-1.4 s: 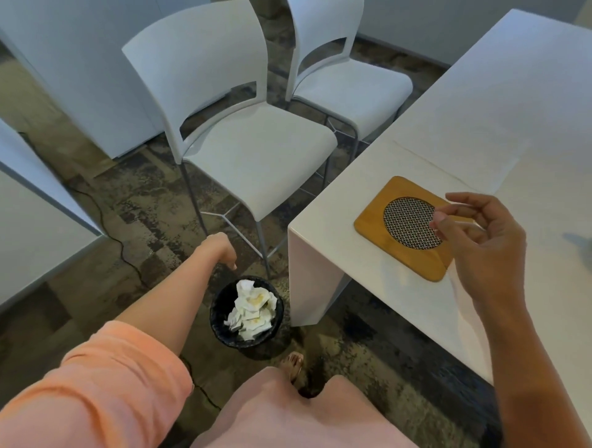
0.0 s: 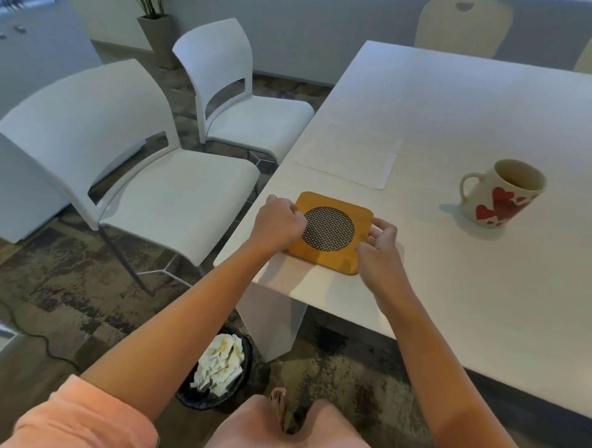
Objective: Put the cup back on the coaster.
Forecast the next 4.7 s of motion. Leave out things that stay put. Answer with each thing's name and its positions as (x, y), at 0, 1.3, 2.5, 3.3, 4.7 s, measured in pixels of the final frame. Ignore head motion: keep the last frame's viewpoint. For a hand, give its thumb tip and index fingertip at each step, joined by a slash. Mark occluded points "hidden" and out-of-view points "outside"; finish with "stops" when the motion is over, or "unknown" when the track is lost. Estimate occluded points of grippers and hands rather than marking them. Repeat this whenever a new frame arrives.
square wooden coaster with mesh center: (327, 231) (428, 258) (417, 262) stops
white mug with red hearts: (502, 194) (502, 194) (502, 194) (506, 191) (455, 235)
left hand: (294, 212)/(296, 212) (400, 235)/(398, 236) (451, 195)/(442, 177) (481, 172)/(474, 180) (428, 214)/(419, 220)
right hand: (361, 245)/(373, 216) (474, 271)/(483, 253) (487, 221)/(539, 206) (482, 201)/(518, 188) (429, 243)/(470, 221)

